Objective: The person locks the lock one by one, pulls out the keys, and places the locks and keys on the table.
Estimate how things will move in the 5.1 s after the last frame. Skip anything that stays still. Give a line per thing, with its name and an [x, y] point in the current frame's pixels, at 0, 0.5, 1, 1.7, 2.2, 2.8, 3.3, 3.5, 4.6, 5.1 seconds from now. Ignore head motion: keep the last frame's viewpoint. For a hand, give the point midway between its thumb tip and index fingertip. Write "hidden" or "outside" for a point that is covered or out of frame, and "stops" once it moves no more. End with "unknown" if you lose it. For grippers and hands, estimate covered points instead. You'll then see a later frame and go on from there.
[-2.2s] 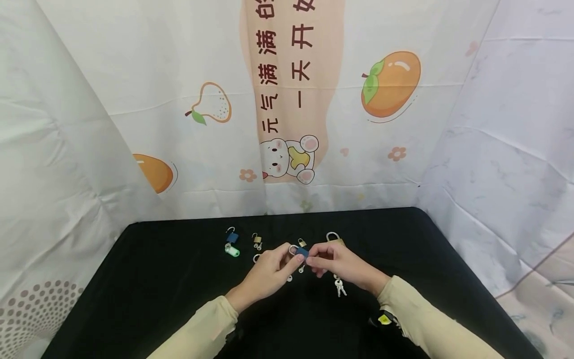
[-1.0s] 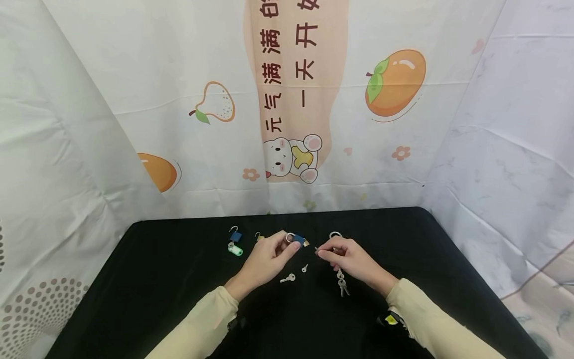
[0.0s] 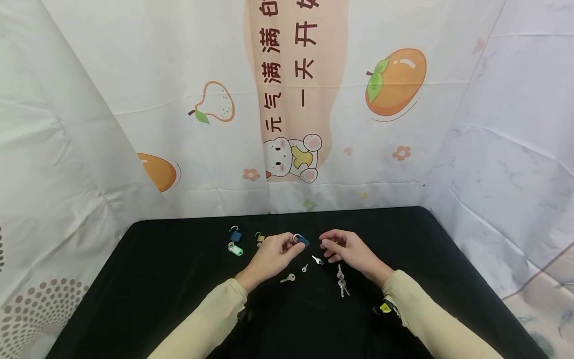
small blue padlock: [302, 240] [311, 225] [315, 235] [316, 239] [316, 238] [317, 238] [317, 238] [317, 238] [317, 238] hidden
small brass padlock: [260, 238] [260, 238] [260, 238] [260, 238] [260, 238] [265, 244] [267, 245] [266, 246] [275, 237] [291, 242]
left hand: [306, 248] [315, 233] [319, 237] [314, 238] [263, 236] [265, 244] [268, 247] [267, 248] [275, 241] [289, 246]
right hand: [327, 241] [323, 227] [327, 238] [324, 241] [300, 238] [275, 240] [272, 245] [271, 247] [279, 241] [301, 247]

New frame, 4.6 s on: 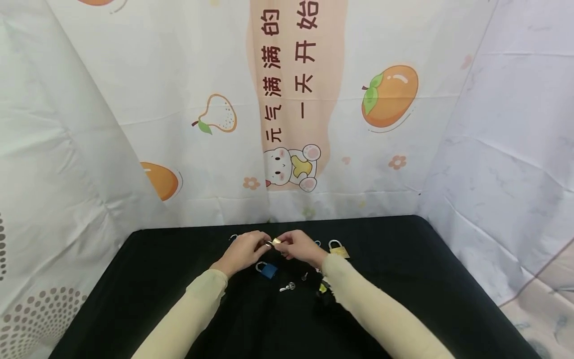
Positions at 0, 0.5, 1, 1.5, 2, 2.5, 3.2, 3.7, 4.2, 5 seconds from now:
small brass padlock: [275, 242] [291, 247] [297, 250] [296, 249] [298, 246] [294, 243] [290, 239] [291, 234] [290, 236] [276, 251]
left hand: [275, 247] [289, 252] [291, 256] [290, 256] [295, 254] [293, 247] [297, 244] [296, 238] [293, 238] [281, 252]
right hand: [279, 247] [300, 253] [308, 256] [307, 255] [308, 253] [304, 248] [300, 247] [300, 240] [298, 241] [301, 257]

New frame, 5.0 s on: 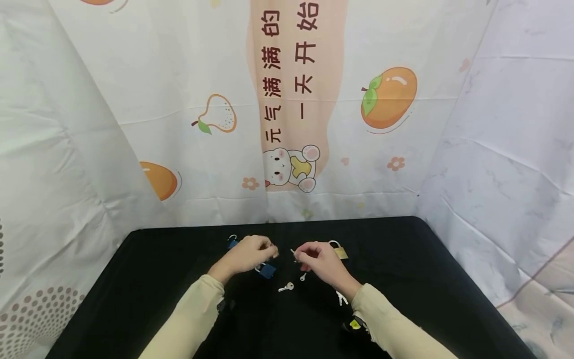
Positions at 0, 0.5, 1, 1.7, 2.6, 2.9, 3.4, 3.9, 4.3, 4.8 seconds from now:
small brass padlock: [274, 251] [274, 249] [275, 245] [276, 239] [280, 244] stops
left hand: [279, 252] [280, 255] [280, 249] [281, 243] [281, 247] [275, 245] [232, 240] [233, 248] stops
right hand: [299, 257] [294, 259] [292, 258] [286, 242] [289, 246] [288, 244] [256, 242] [244, 245] stops

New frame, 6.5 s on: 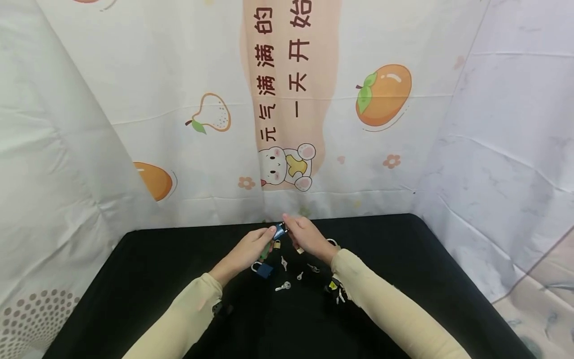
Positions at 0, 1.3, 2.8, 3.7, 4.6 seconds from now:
medium blue padlock: [279, 231] [278, 229] [295, 215] [296, 217] [308, 206]
key with green tag: [265, 252] [266, 252] hidden [288, 226] [294, 226]
left hand: [279, 238] [282, 234] [296, 222] [301, 232] [304, 235]
right hand: [293, 228] [290, 225] [301, 212] [301, 214] [314, 203]

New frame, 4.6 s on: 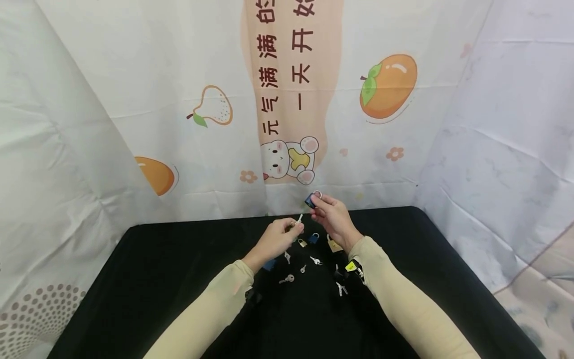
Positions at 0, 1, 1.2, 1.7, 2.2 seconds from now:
medium blue padlock: [311, 200] [303, 208] [304, 215] [306, 216] [312, 218]
key with green tag: [299, 221] [293, 224] [295, 226] [295, 236] [299, 236]
right hand: [317, 198] [309, 204] [310, 209] [313, 212] [320, 215]

